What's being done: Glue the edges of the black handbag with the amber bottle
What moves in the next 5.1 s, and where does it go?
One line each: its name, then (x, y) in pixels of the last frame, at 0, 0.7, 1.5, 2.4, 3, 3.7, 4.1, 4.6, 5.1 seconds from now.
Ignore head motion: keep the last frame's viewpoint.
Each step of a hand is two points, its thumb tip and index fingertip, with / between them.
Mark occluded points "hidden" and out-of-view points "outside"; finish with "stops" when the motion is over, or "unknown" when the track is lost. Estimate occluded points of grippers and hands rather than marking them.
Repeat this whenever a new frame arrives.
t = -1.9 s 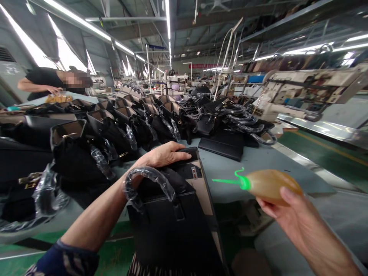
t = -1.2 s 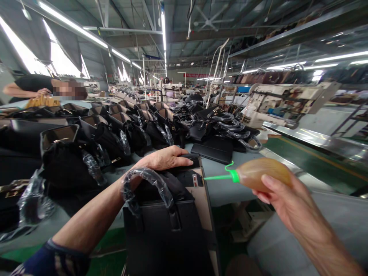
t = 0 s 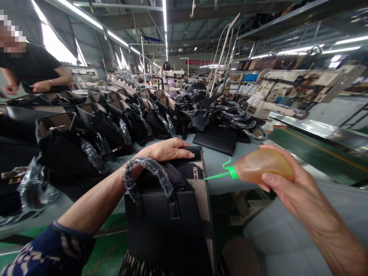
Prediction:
black handbag with wrapped handles: (169, 211) (170, 209) (172, 206) (172, 202) (175, 202) (176, 189) (186, 149) (175, 175) (175, 183)
amber glue bottle with green nozzle: (262, 166) (263, 182) (262, 193) (264, 208) (271, 217) (285, 221) (286, 198) (258, 177) (247, 171)
left hand: (195, 157)/(192, 160) (195, 156)/(192, 159) (194, 157)/(192, 160) (195, 157)/(193, 158) (198, 157)/(194, 159) (203, 145)/(196, 147) (216, 120)/(207, 120) (202, 153)/(196, 147) (208, 162)/(197, 154)
right hand: (259, 172)/(262, 147) (259, 188)/(259, 160) (259, 200)/(258, 172) (261, 213)/(258, 185) (270, 222)/(264, 192) (290, 225)/(277, 194) (292, 197)/(277, 190) (258, 176)/(253, 173) (248, 170)/(250, 165)

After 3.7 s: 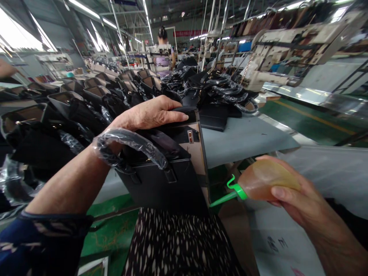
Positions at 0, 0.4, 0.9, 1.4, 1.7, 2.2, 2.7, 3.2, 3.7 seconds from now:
black handbag with wrapped handles: (164, 167) (168, 126) (160, 153) (158, 160) (157, 163) (156, 167) (157, 168) (160, 168) (161, 163)
amber glue bottle with green nozzle: (266, 181) (269, 161) (245, 147) (235, 142) (236, 142) (234, 147) (234, 148) (235, 151) (239, 151)
left hand: (187, 120)/(181, 125) (195, 89)/(187, 92) (186, 129)/(180, 124) (190, 136)/(180, 130) (185, 135)/(181, 130) (182, 155)/(180, 141) (176, 160)/(178, 146) (178, 161)/(179, 147) (183, 151)/(181, 142)
right hand: (269, 183)/(262, 159) (273, 159)/(262, 156) (244, 145)/(241, 143) (235, 141)/(238, 137) (234, 141)/(241, 134) (233, 148)/(240, 137) (231, 149)/(238, 138) (233, 152)/(237, 141) (239, 149)/(239, 143)

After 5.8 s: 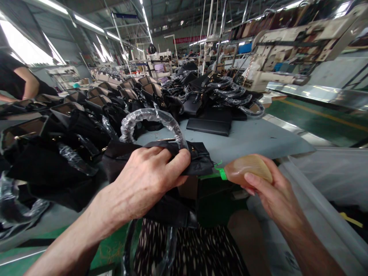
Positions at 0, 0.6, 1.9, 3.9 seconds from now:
amber glue bottle with green nozzle: hidden (250, 178) (255, 199) (264, 217)
left hand: (191, 170)/(181, 161) (189, 177)/(182, 162) (185, 188)/(183, 168) (181, 193)/(181, 172)

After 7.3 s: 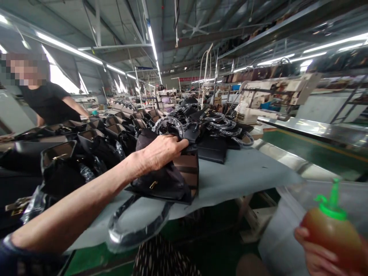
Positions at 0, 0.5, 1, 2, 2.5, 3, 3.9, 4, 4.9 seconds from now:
black handbag with wrapped handles: (164, 169) (175, 142) (176, 173) hidden hidden (130, 182) (117, 190) (104, 190) (130, 186)
amber glue bottle with green nozzle: hidden hidden (291, 180) (188, 119) (172, 116) (168, 116) (162, 118) (161, 119) (157, 121)
left hand: (177, 150)/(180, 149) (202, 153)/(198, 157) (203, 211)/(205, 210) unknown

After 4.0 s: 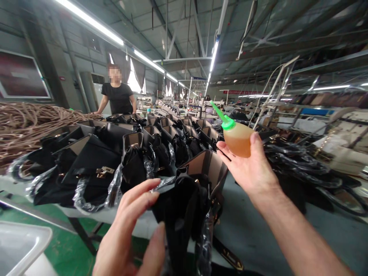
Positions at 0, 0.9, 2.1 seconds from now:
left hand: (152, 219)/(158, 198) (176, 214)/(206, 184) (224, 217)/(209, 188)
right hand: (258, 130)/(238, 133) (255, 132)/(237, 133) (247, 132)/(232, 134)

